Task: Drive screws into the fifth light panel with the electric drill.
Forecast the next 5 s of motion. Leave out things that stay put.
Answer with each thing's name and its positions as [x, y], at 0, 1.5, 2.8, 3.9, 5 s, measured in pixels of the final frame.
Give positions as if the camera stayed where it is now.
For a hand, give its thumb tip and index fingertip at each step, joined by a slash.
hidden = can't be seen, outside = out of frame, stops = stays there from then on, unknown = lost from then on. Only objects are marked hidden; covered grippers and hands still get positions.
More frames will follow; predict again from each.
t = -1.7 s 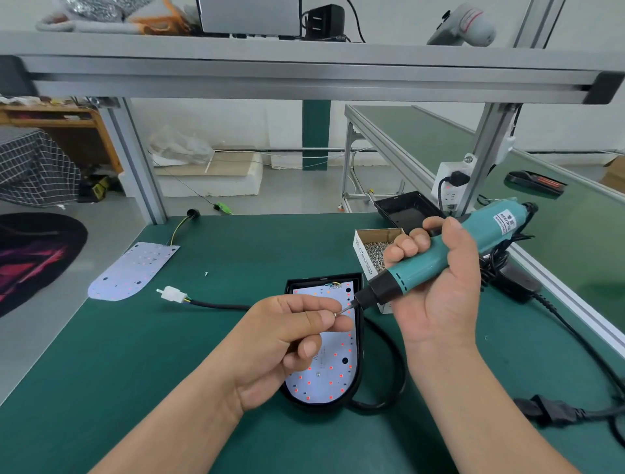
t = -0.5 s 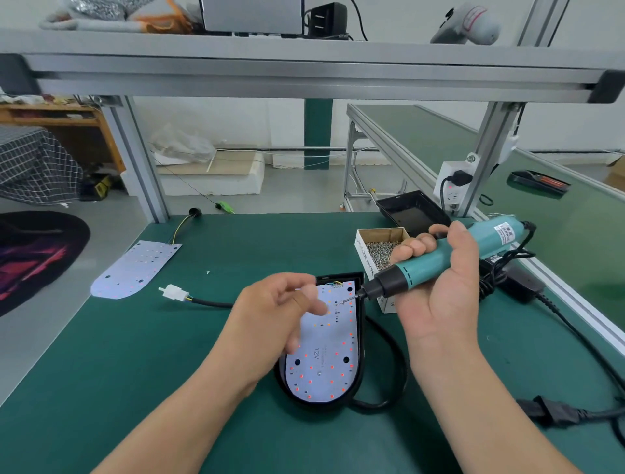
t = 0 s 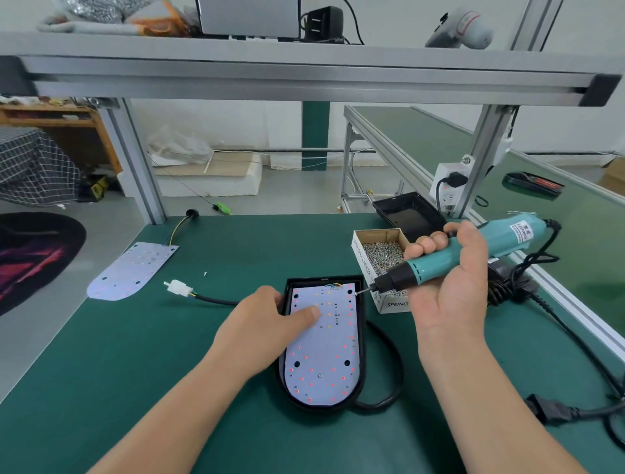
teal electric screwdriver: [457, 253] [394, 235] [413, 236] [398, 249] [406, 237]
LED light panel in black housing with cable: [322, 344] [320, 352] [318, 353] [330, 397] [345, 374]
small silver screw: [357, 293] [342, 318] [343, 314] [335, 339] hidden
left hand: [319, 307]/[288, 315] [303, 315]/[300, 314] [290, 311]/[299, 288] [311, 336]/[320, 345] [316, 328]/[325, 317]
right hand: [452, 222]/[445, 231] [352, 240]/[356, 245] [371, 239]/[374, 240] [349, 263]/[348, 253] [359, 249]/[359, 239]

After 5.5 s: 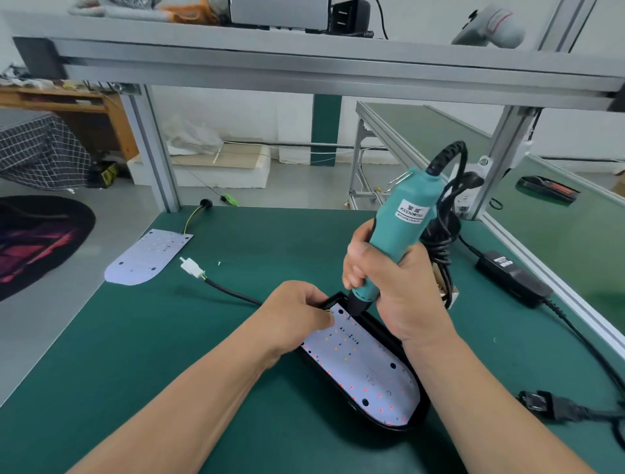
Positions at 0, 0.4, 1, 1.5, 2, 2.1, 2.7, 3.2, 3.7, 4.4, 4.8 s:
teal electric screwdriver: [394, 233] [471, 227] [469, 246] [464, 247] [460, 247] [460, 247] [473, 244] [473, 243] [474, 244] [472, 244] [460, 242]
small silver screw: hidden hidden hidden hidden hidden hidden [356, 299] [351, 302] [351, 299] [349, 299] [340, 289]
left hand: [326, 321]/[323, 320] [329, 315]/[331, 313] [277, 281]/[286, 261] [281, 272]/[292, 264] [288, 273]/[302, 276] [293, 276]/[304, 275] [343, 311]/[358, 306] [339, 301]/[348, 296] [352, 306]/[354, 296] [346, 305]/[348, 297] [332, 296]/[334, 289]
right hand: [350, 248]/[360, 254] [429, 217]/[422, 213] [457, 217]/[446, 219] [452, 218]/[442, 221] [454, 218]/[442, 223] [453, 219]/[441, 224] [477, 210]/[461, 217] [467, 213]/[456, 217] [469, 213]/[456, 217] [463, 214]/[452, 217] [467, 213]/[440, 216]

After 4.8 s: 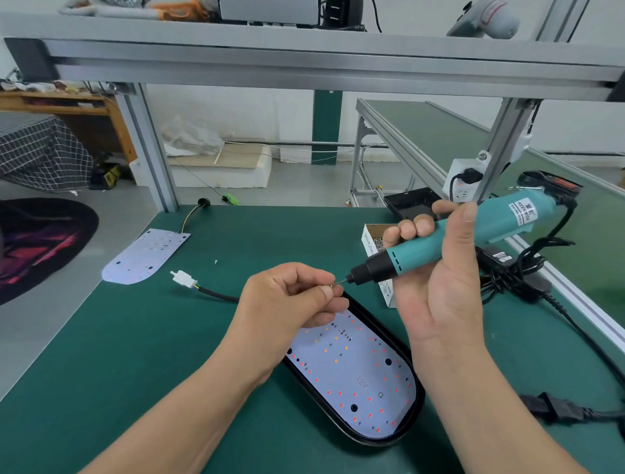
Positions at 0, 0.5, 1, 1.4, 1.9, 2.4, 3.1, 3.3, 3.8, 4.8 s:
teal electric screwdriver: [453, 236] [445, 247] [458, 243] [455, 242] [443, 242] [429, 242] [408, 234] [403, 231] [415, 235] [487, 251]
LED light panel in black housing with cable: [352, 367] [352, 367] [362, 358] [346, 340] [350, 353] [353, 357] [350, 359] [350, 361] [349, 360] [338, 271]
small silver screw: [334, 285] [335, 288] [345, 284] [343, 286] [332, 300] [325, 308] [322, 311] [323, 312] [323, 310] hidden
left hand: [325, 293]/[328, 285] [340, 298]/[335, 266] [310, 332]/[294, 338] [305, 313]/[319, 309] [333, 331]/[337, 299] [337, 331]/[338, 301] [329, 329]/[342, 306] [326, 331]/[337, 312] [332, 325]/[340, 297] [311, 278]/[339, 221]
right hand: [459, 206]/[433, 210] [468, 212]/[437, 225] [476, 207]/[448, 221] [470, 207]/[445, 220] [437, 212]/[419, 221] [410, 218]/[399, 226] [361, 233]/[363, 229] [353, 229]/[362, 238] [370, 232]/[363, 227] [499, 217]/[478, 226]

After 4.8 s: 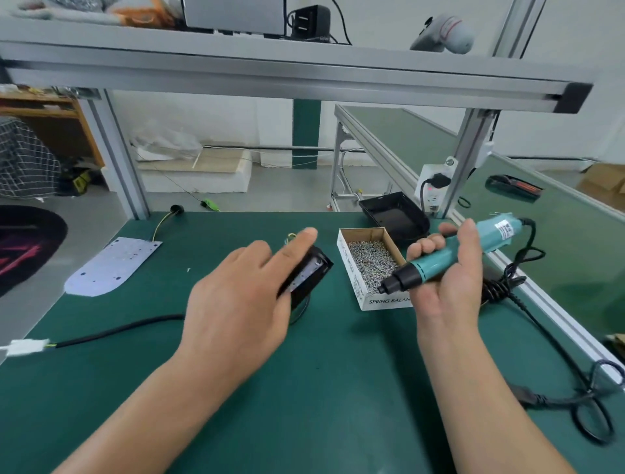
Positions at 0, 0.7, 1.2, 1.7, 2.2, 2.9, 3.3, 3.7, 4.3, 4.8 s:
teal electric screwdriver: [451, 253] [448, 256] [441, 255] [434, 258] [450, 257] [454, 255] [453, 252] [428, 237] [409, 247] [409, 247]
LED light panel in black housing with cable: [301, 279] [300, 289] [262, 279] [288, 338] stops
left hand: [280, 285]/[307, 228] [281, 289]/[321, 258] [240, 262]/[227, 230] [271, 294]/[250, 252] [366, 248]/[365, 255] [383, 276]/[366, 277] [339, 236]/[346, 242] [285, 296]/[282, 295] [294, 310]/[307, 300] [296, 312]/[308, 304]
right hand: [461, 220]/[442, 229] [454, 222]/[437, 233] [448, 223]/[430, 234] [439, 224]/[422, 237] [459, 225]/[438, 233] [461, 225]/[445, 234] [460, 221]/[445, 230] [438, 201]/[419, 215] [417, 210]/[398, 221] [417, 212]/[397, 223]

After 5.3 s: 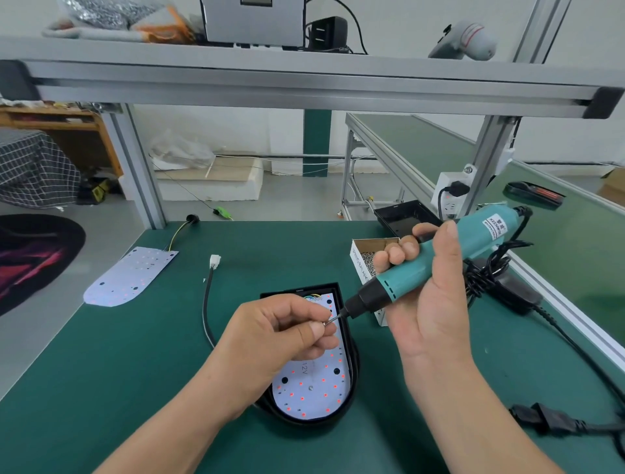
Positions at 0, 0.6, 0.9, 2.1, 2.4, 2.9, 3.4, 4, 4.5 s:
LED light panel in black housing with cable: [310, 358] [310, 358] [310, 358] [310, 358] [307, 343] stops
small silver screw: [222, 413] [222, 413] [222, 413] [222, 413] [222, 413] [222, 413] hidden hidden [323, 314]
left hand: [317, 328]/[326, 320] [311, 322]/[321, 313] [314, 324]/[321, 317] [286, 343]/[289, 344] [293, 344]/[260, 324] [218, 399]/[198, 400] [235, 403]/[224, 411] [232, 380]/[234, 387] [317, 320]/[323, 313]
right hand: [440, 223]/[416, 234] [446, 223]/[416, 231] [440, 224]/[416, 232] [439, 229]/[417, 241] [440, 228]/[418, 240] [434, 231]/[414, 243] [423, 231]/[407, 243] [424, 232]/[412, 242] [453, 222]/[435, 234]

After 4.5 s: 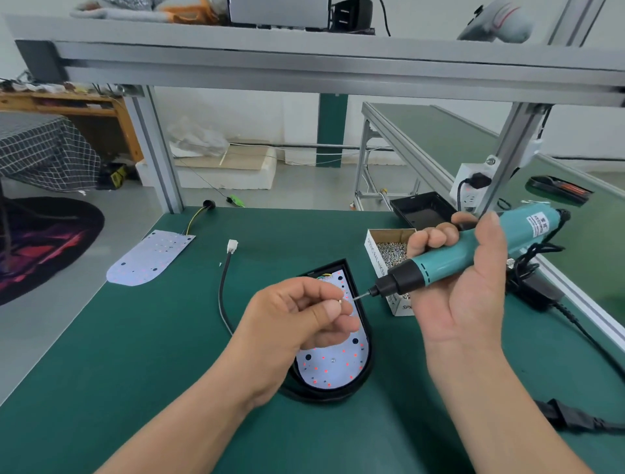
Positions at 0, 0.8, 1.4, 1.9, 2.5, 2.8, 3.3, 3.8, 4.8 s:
teal electric screwdriver: [466, 250] [456, 252] [447, 251] [446, 260] [473, 249] [462, 245] [440, 235] [415, 225] [467, 289]
LED light panel in black housing with cable: [328, 329] [328, 329] [328, 329] [328, 329] [338, 346] [340, 348] [341, 348] [342, 349] [327, 343]
small silver screw: [341, 301] [343, 311] [339, 312] [346, 305] [361, 294] [361, 303] [358, 306] hidden hidden
left hand: [334, 307]/[341, 300] [336, 316]/[340, 310] [330, 319]/[339, 313] [339, 301]/[333, 273] [343, 295]/[331, 296] [342, 297]/[328, 298] [343, 296]/[330, 298] [344, 298]/[330, 298] [237, 262]/[220, 257]
right hand: [478, 213]/[458, 224] [460, 216]/[444, 229] [444, 217]/[427, 228] [460, 223]/[439, 236] [461, 218]/[454, 226] [436, 223]/[436, 238] [405, 223]/[405, 228] [371, 227]/[380, 237] [460, 306]/[485, 316]

